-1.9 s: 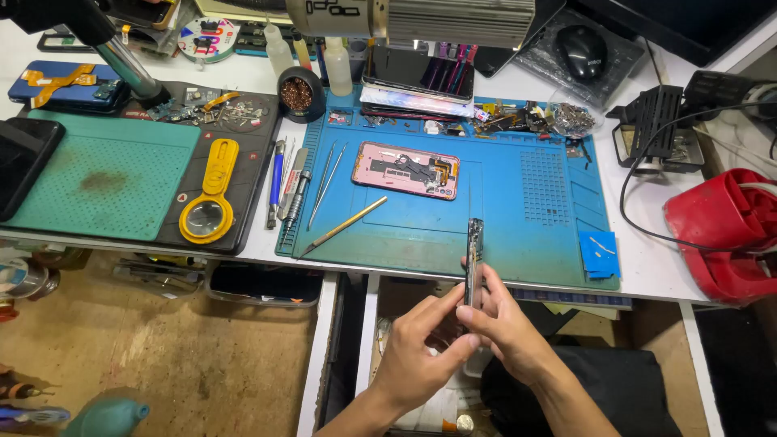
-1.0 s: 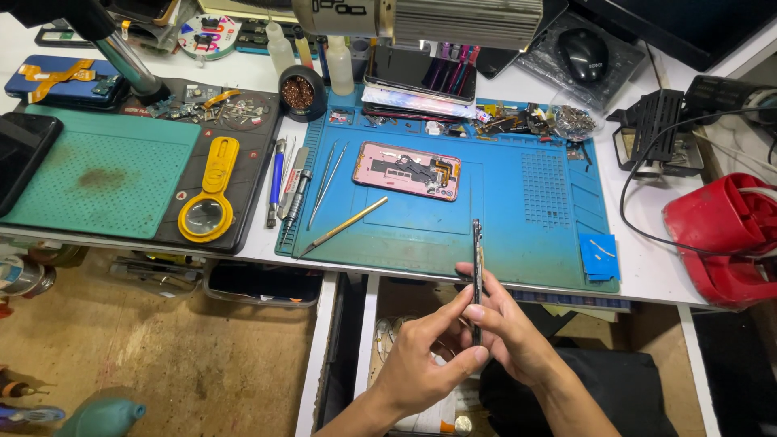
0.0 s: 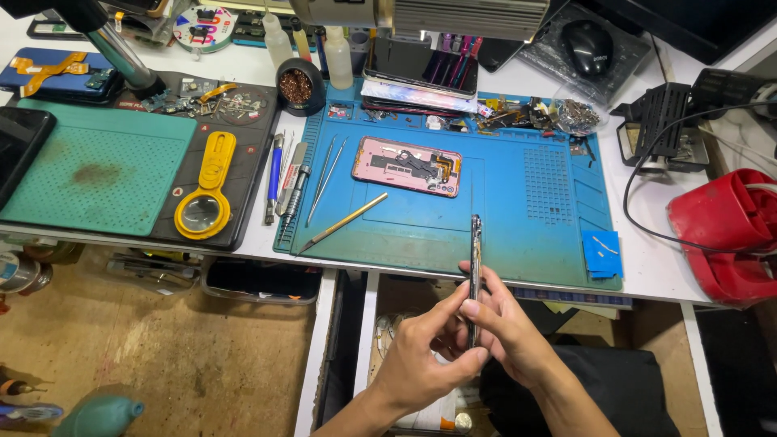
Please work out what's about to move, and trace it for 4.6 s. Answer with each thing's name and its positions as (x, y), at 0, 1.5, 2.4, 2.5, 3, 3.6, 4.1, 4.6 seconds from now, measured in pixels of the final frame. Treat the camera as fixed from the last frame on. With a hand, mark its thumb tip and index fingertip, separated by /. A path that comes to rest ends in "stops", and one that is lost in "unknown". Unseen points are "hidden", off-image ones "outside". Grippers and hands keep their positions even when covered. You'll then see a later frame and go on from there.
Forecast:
opened black smartphone: (475, 282) (498, 313) (493, 298) stops
gold-handled craft knife: (344, 222) (344, 222) (350, 220) (349, 219) (422, 303) (447, 338) (462, 340) (452, 343)
left hand: (480, 351)/(470, 283) (482, 384)/(489, 316) (327, 233)/(330, 230) (330, 230)/(329, 228) (455, 304)/(443, 283) (474, 320)/(477, 310) (479, 322)/(483, 305) (475, 320)/(476, 306)
right hand: (464, 304)/(459, 263) (514, 280)/(504, 280) (518, 265)/(498, 270) (517, 266)/(498, 270) (520, 267)/(502, 271) (519, 268)/(506, 267) (518, 268)/(498, 272) (516, 267)/(499, 273)

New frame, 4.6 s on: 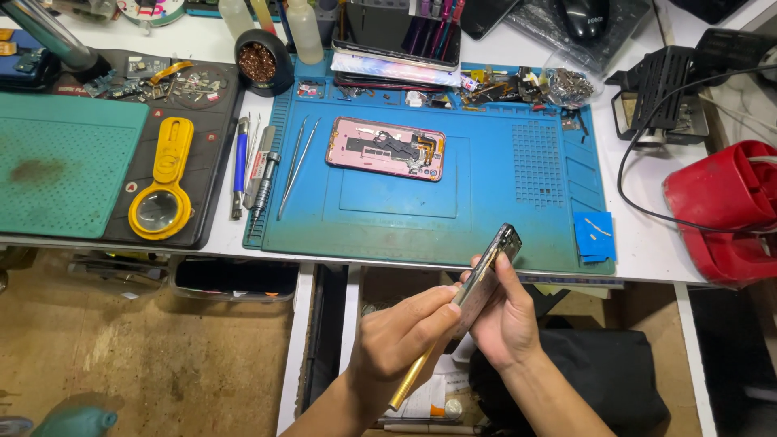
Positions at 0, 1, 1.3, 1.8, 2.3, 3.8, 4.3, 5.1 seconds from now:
opened black smartphone: (480, 289) (390, 293) (358, 286) stops
gold-handled craft knife: (426, 352) (285, 421) (251, 403) (244, 404) (230, 402) (251, 399) (248, 406) (233, 405)
left hand: (454, 322)/(454, 308) (325, 356)/(327, 351) (292, 337)/(292, 337) (290, 342)/(293, 339) (280, 346)/(285, 340) (291, 344)/(299, 337) (292, 345)/(296, 339) (282, 351)/(289, 340)
right hand: (501, 255)/(484, 261) (399, 258)/(401, 261) (372, 249)/(356, 257) (364, 257)/(366, 265) (366, 258)/(367, 264) (363, 252)/(364, 259) stops

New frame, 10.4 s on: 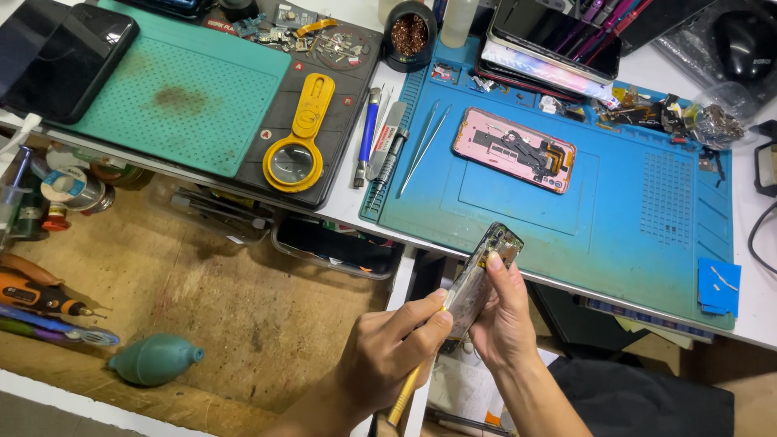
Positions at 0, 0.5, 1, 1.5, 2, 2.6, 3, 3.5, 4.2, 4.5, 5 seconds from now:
gold-handled craft knife: (419, 365) (422, 367) (428, 366) (435, 367) (434, 365) (435, 365) (434, 366) (433, 359) stops
left hand: (435, 330)/(446, 321) (438, 332)/(449, 318) (441, 327)/(452, 317) (453, 325)/(458, 320) (455, 327)/(459, 321) (453, 325)/(459, 319) (455, 328)/(461, 323) (448, 328)/(457, 317) (449, 324)/(458, 311) stops

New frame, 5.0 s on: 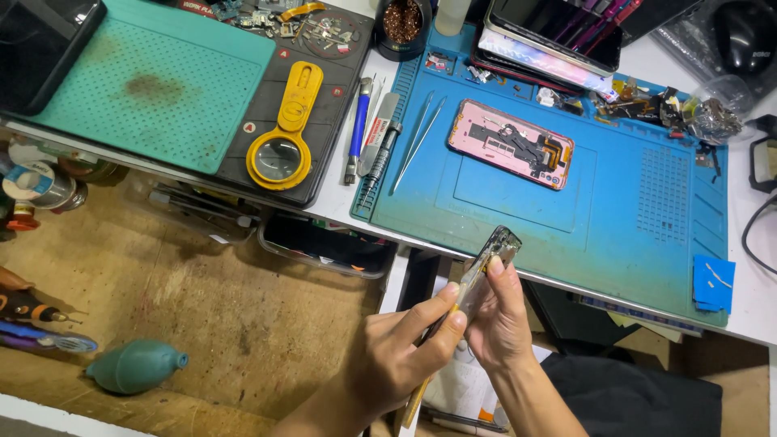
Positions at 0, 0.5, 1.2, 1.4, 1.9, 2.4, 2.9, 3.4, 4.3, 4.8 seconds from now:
gold-handled craft knife: (432, 367) (428, 367) (427, 367) (429, 365) (427, 369) (430, 367) (431, 368) (432, 364) (423, 350) (429, 360)

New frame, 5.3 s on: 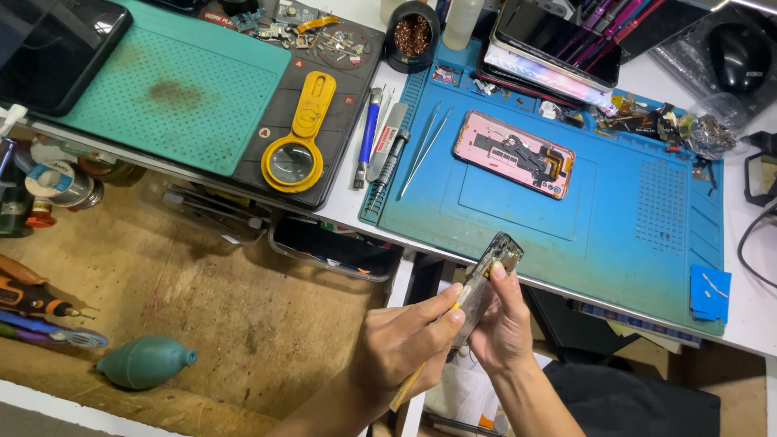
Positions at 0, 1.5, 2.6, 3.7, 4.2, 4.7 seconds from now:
opened black smartphone: (478, 296) (472, 299) (466, 320) (461, 328) stops
gold-handled craft knife: (429, 356) (400, 307) (307, 342) outside stops
teal rubber air blower: (146, 363) (146, 363) (146, 363) (166, 345) (396, 272) (403, 265)
left hand: (447, 321)/(458, 316) (420, 282)/(430, 269) (304, 338)/(307, 334) (84, 425)/(112, 322) (343, 222)/(402, 247) (363, 225)/(408, 235)
right hand: (495, 266)/(496, 267) (486, 263)/(482, 257) (466, 281)/(470, 273) (468, 289)/(464, 280) (460, 282)/(463, 273) (457, 282)/(464, 278)

